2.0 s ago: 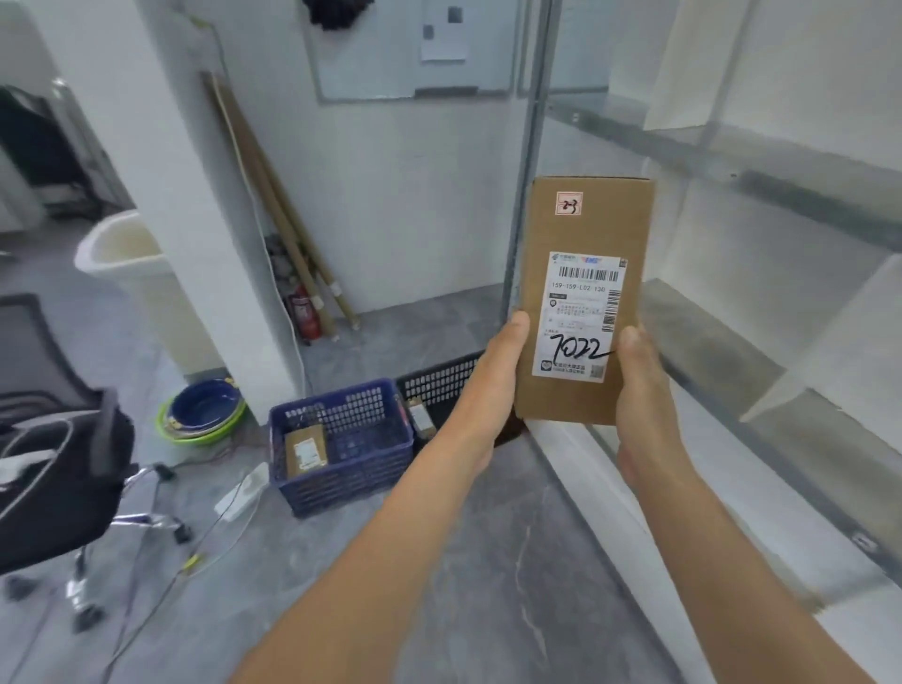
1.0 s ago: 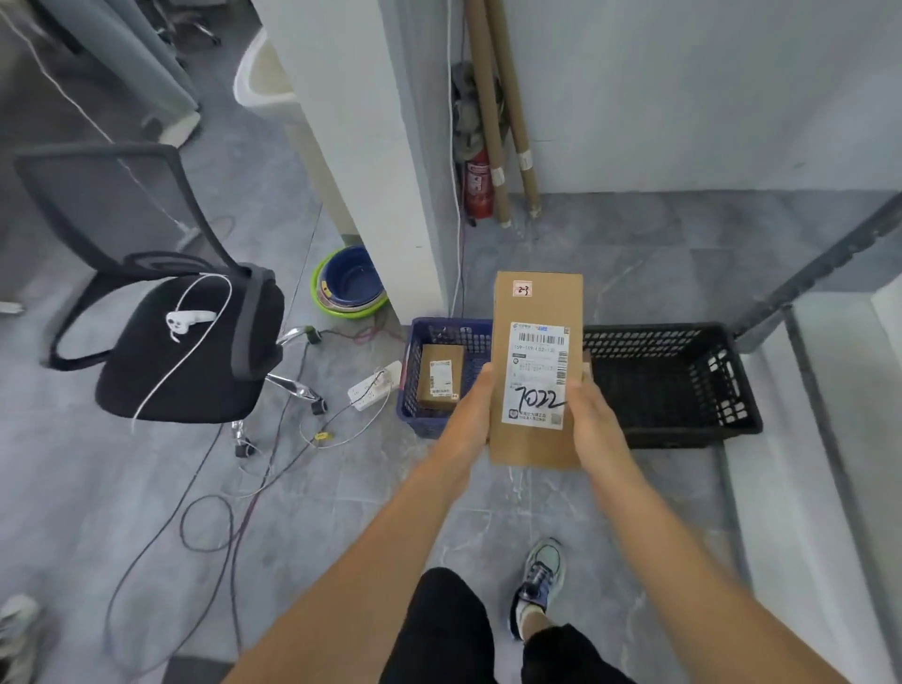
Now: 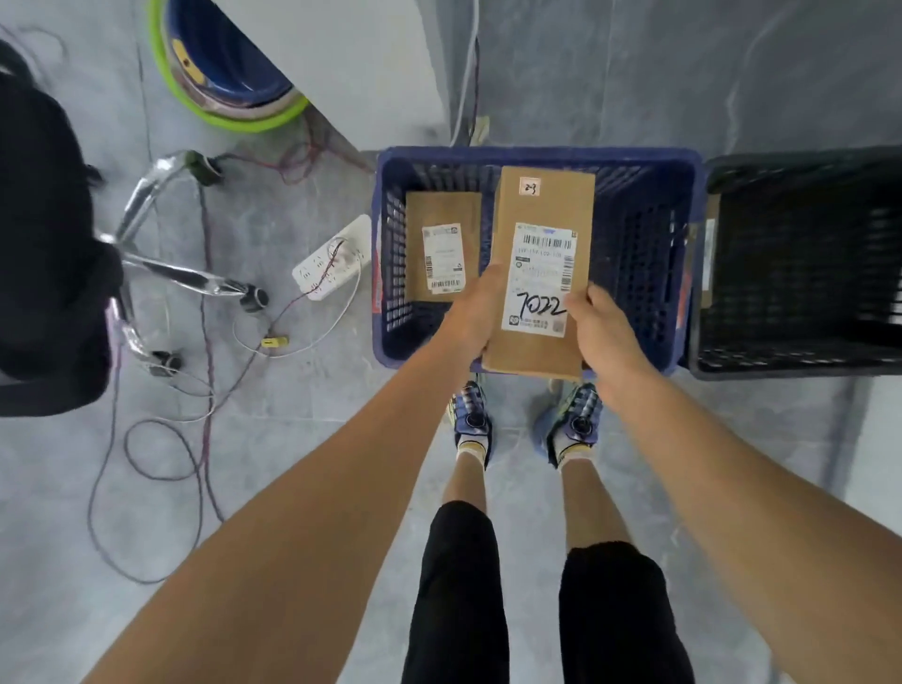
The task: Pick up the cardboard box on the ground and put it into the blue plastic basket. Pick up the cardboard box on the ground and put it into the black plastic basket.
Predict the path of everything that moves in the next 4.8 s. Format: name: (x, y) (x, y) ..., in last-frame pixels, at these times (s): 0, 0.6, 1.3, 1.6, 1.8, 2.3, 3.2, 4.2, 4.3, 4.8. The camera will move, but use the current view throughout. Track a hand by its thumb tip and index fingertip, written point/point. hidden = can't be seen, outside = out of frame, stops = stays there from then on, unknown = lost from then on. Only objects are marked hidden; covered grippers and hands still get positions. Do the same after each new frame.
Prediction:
cardboard box marked 7022: (540, 271) (518, 247) (509, 246) (511, 244) (521, 250) (521, 250) hidden hidden hidden hidden
left hand: (520, 257)/(532, 294) (499, 243)/(501, 262) (507, 267)/(507, 267) (513, 261)/(500, 261) (523, 237)/(512, 239) unknown
right hand: (574, 291)/(564, 283) (537, 263)/(533, 255) (531, 261)/(518, 257) (533, 249)/(527, 253) (556, 233)/(549, 236) outside unknown

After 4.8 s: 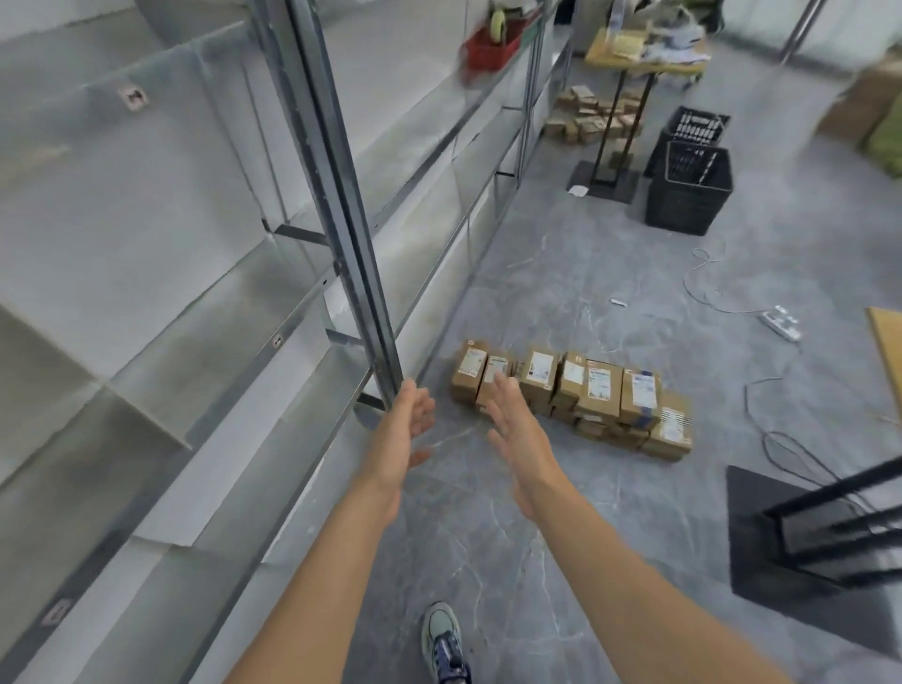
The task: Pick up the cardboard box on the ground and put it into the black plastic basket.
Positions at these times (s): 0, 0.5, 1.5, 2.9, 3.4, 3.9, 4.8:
long cardboard box with yellow-cornered label: (471, 368) (471, 368) (471, 368) (478, 311) (489, 205) (463, 152) (308, 322)
left hand: (408, 381)/(433, 388) (446, 296)/(454, 315) (466, 314)/(465, 332) (464, 295)/(478, 299) (471, 192)/(490, 185) (440, 140)/(459, 134) (321, 350)/(302, 324)
right hand: (506, 381)/(497, 368) (516, 292)/(512, 303) (503, 314)/(502, 330) (495, 287)/(484, 304) (517, 182)/(496, 190) (508, 124)/(476, 130) (367, 246)/(324, 284)

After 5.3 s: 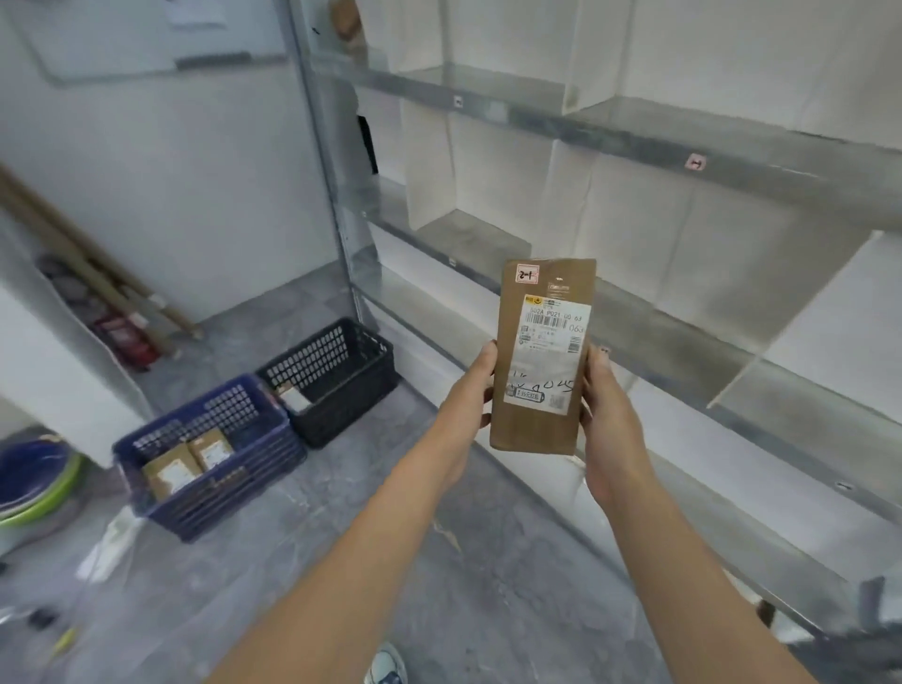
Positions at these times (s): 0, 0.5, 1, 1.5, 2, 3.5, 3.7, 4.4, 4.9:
long cardboard box with yellow-cornered label: (543, 355) (337, 304) (301, 279) (312, 270) (289, 287) (315, 378) stops
left hand: (497, 339)/(525, 342) (296, 299)/(319, 303) (269, 278)/(288, 282) (287, 265)/(302, 279) (266, 280)/(283, 292) (309, 373)/(305, 384) (309, 373)/(307, 385) (288, 327)/(291, 345) (251, 214)/(256, 231)
right hand: (601, 353)/(561, 342) (375, 291)/(350, 292) (328, 265)/(310, 273) (327, 253)/(318, 262) (300, 272)/(295, 282) (321, 370)/(318, 378) (321, 372)/(319, 378) (307, 328)/(310, 338) (288, 210)/(286, 221)

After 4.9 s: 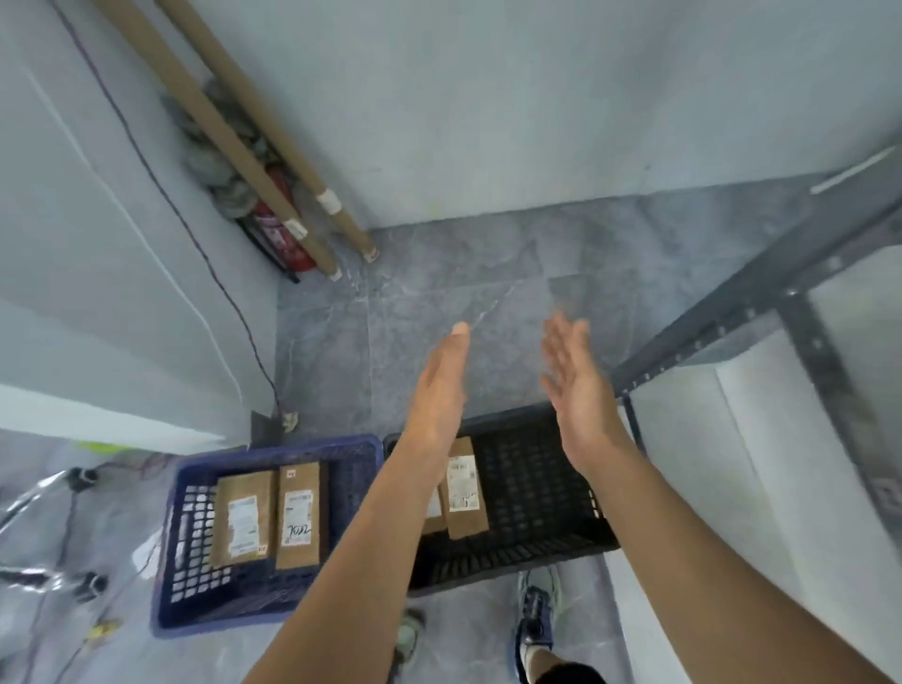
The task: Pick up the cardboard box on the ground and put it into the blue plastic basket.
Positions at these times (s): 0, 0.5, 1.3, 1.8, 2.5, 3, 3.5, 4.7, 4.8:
left hand: (462, 320)/(462, 325) outside unknown
right hand: (577, 322)/(553, 311) outside unknown

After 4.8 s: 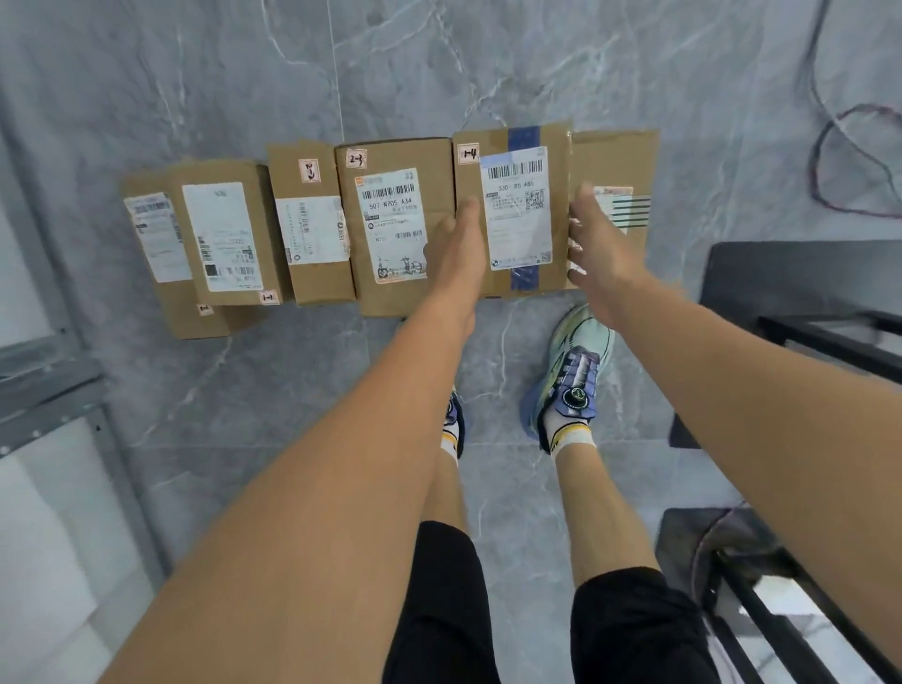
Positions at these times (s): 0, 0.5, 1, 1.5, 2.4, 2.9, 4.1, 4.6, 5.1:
cardboard box with blue tape: (513, 210) (522, 212) outside hidden hidden hidden outside outside outside
left hand: (473, 198)/(473, 213) (488, 192)/(480, 209) outside unknown
right hand: (577, 176)/(551, 204) (587, 181)/(550, 196) outside unknown

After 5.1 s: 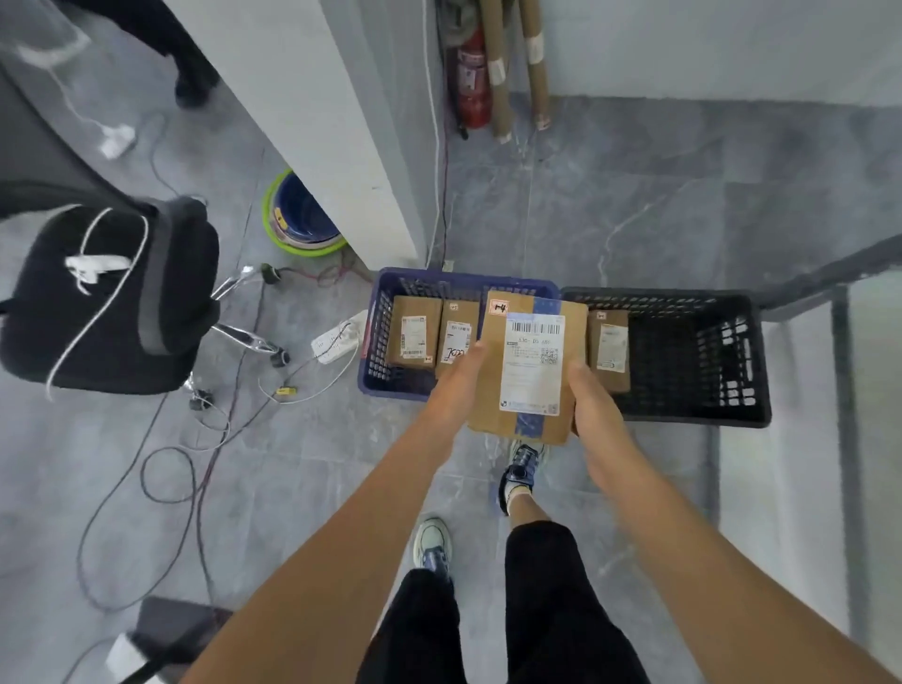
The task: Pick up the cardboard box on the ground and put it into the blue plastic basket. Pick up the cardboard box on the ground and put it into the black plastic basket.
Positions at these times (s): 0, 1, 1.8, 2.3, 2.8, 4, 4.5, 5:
cardboard box with blue tape: (527, 367) (499, 330) (494, 325) (496, 326) (509, 286) hidden hidden hidden
left hand: (489, 337)/(484, 350) (484, 319)/(481, 335) (490, 329)/(487, 337) (480, 332)/(482, 334) (511, 229)/(505, 245) unknown
right hand: (573, 359)/(553, 362) (519, 331)/(513, 336) (511, 334)/(507, 330) (510, 335)/(515, 331) (556, 246)/(551, 247) unknown

